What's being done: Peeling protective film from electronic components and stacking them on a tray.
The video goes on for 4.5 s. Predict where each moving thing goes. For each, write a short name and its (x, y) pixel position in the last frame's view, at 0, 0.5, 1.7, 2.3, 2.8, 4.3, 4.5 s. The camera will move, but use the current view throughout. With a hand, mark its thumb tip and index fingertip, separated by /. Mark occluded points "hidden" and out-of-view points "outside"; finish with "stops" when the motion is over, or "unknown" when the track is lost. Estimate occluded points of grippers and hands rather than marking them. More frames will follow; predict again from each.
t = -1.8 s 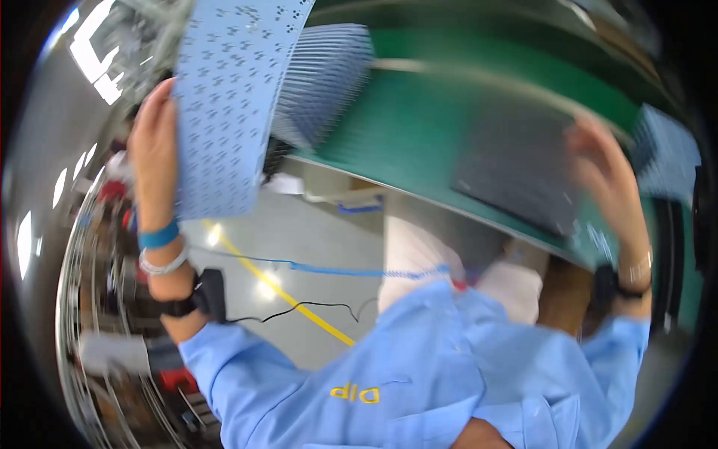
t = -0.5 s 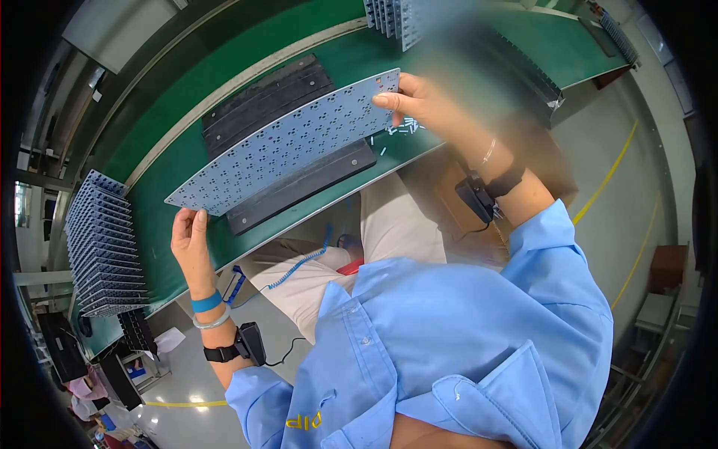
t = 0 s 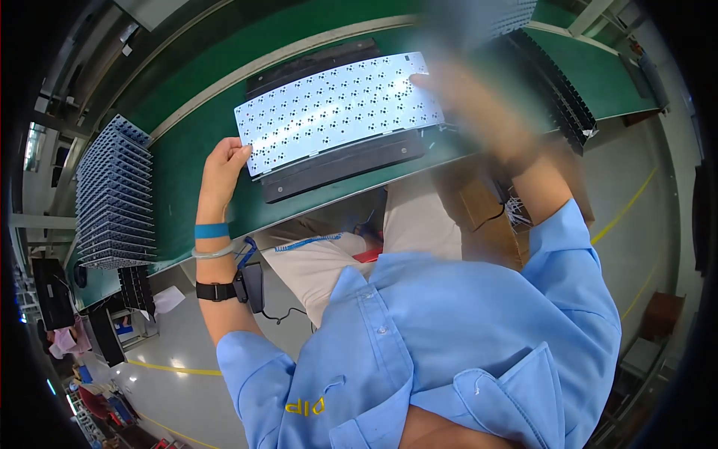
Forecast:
light blue keyboard circuit board: (339, 110) (340, 100) (309, 104) (205, 88) (269, 79) (326, 95) (316, 104)
thin circuit board edge strip: (334, 146) (347, 140) (335, 150) (524, 83) hidden hidden hidden
left hand: (248, 147)/(249, 145) (247, 140)/(247, 140) (210, 145)/(215, 143) (162, 201)/(160, 190) (174, 181)/(178, 172) (210, 163)/(207, 168) (217, 168)/(212, 176)
right hand: (416, 73)/(417, 79) (417, 71)/(414, 70) (399, 82)/(399, 85) (572, 115)/(567, 111) (627, 203)/(625, 201) (463, 66)/(468, 69) (466, 68)/(471, 71)

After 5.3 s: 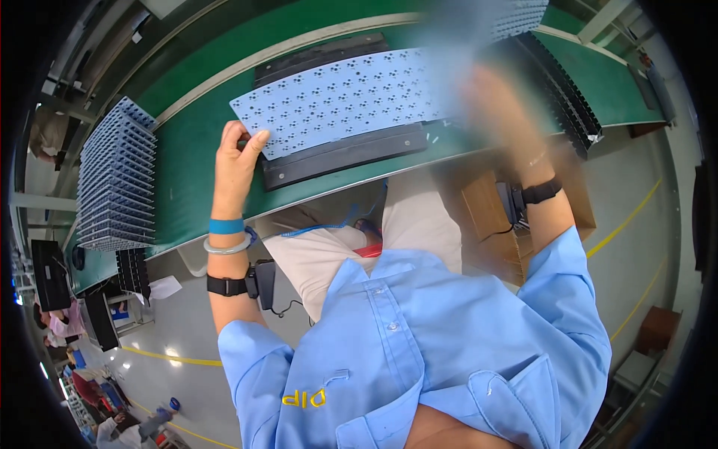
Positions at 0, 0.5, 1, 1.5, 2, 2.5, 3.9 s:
light blue keyboard circuit board: (346, 99) (353, 96) (367, 100) (366, 97) (256, 65) (278, 52) (308, 67)
left hand: (264, 130)/(258, 131) (261, 121)/(258, 110) (265, 123)/(264, 110) (278, 101)/(280, 102) (188, 132)/(194, 118) (227, 131)/(238, 113) (231, 144)/(234, 129)
right hand: (457, 83)/(458, 83) (458, 83)/(454, 79) (465, 83)/(462, 83) (446, 74)/(445, 81) (384, 57)/(382, 56) (305, 85)/(300, 93) (435, 120)/(439, 109)

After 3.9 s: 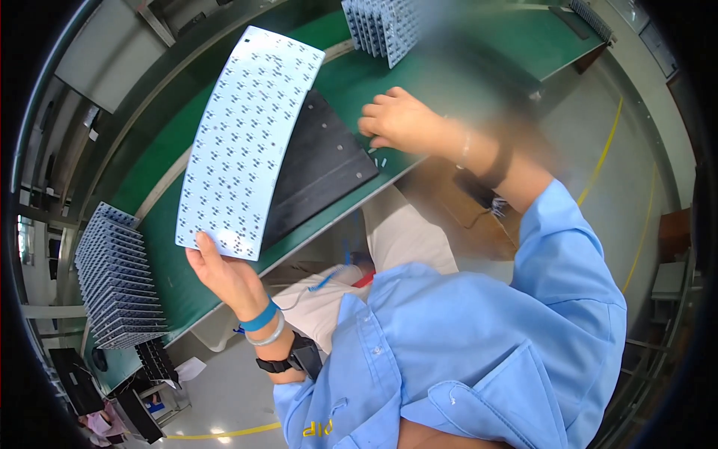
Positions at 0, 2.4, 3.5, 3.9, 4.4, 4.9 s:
light blue keyboard circuit board: (241, 140) (425, 25) (425, 27) (417, 30) stops
right hand: (375, 144)/(375, 132) (430, 8)/(417, 4) (431, 6)/(415, 4) (425, 5)/(420, 1) (379, 8)/outside (379, 22)/outside

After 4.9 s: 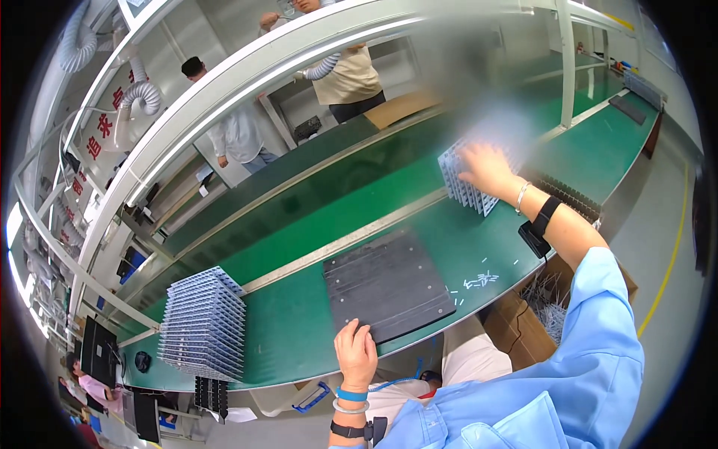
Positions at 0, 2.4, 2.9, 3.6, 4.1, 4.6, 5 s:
light blue keyboard circuit board: (199, 368) (178, 380) (148, 388) (385, 292) (389, 290) stops
left hand: (369, 336)/(367, 328) (184, 390)/(174, 390) (171, 428)/(161, 431) (308, 322)/(303, 305) (316, 319)/(313, 307) (315, 320)/(313, 311) (331, 306)/(332, 305)
right hand: (466, 175)/(461, 151) (380, 203)/(386, 151) (371, 262)/(347, 256) (455, 262)/(449, 251) (454, 265)/(448, 258) (451, 263)/(447, 260) (447, 261)/(453, 259)

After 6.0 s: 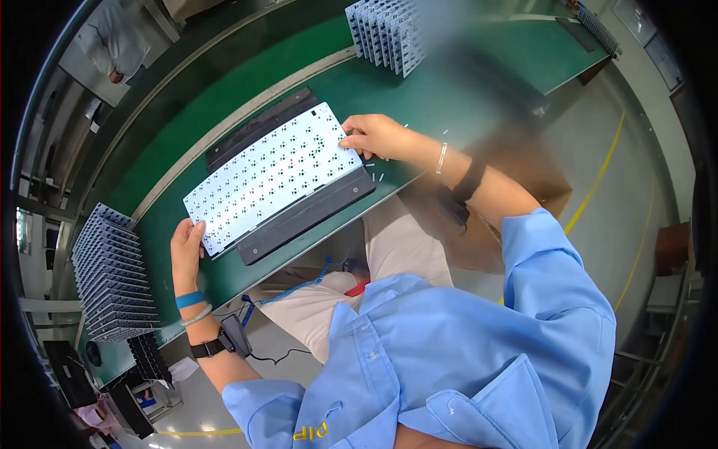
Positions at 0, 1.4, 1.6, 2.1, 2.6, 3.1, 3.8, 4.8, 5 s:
light blue keyboard circuit board: (273, 177) (141, 205) (153, 162) (274, 134) (302, 141) (296, 144) (307, 134) (192, 198) (205, 160)
thin circuit board edge strip: (285, 209) (331, 143) (431, 80) hidden hidden hidden hidden hidden hidden
left hand: (199, 221)/(201, 221) (160, 317)/(157, 304) (156, 268)/(157, 260) (187, 229)/(185, 220) (216, 212)/(216, 212) (223, 201)/(222, 208) (237, 181)/(236, 182) (175, 302)/(173, 291) (176, 277)/(175, 268)
right hand: (342, 145)/(348, 142) (244, 186)/(244, 179) (373, 34)/(368, 26) (433, 80)/(427, 61) (386, 95)/(386, 94) (395, 94)/(396, 92) (388, 91)/(387, 88) (344, 150)/(340, 143) (407, 110)/(402, 102)

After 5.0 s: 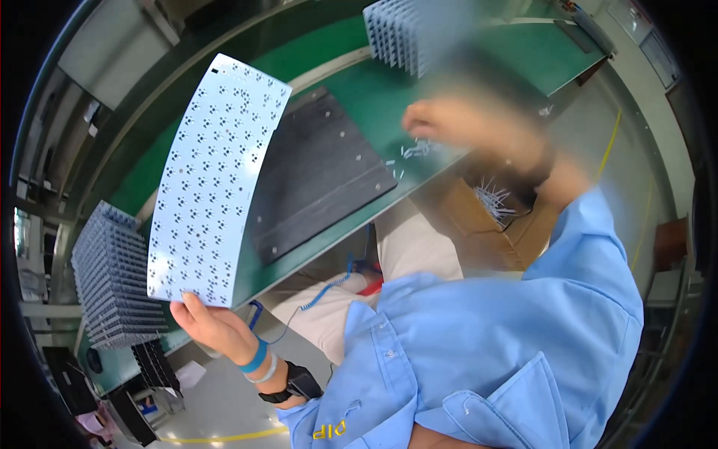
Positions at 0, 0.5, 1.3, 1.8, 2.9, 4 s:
light blue keyboard circuit board: (211, 180) (347, 120) (439, 45) stops
left hand: (185, 297)/(183, 289) (356, 248)/(364, 239) (259, 237)/(254, 225) stops
right hand: (412, 134)/(407, 126) (350, 92)/(329, 89) (451, 26)/(441, 21) stops

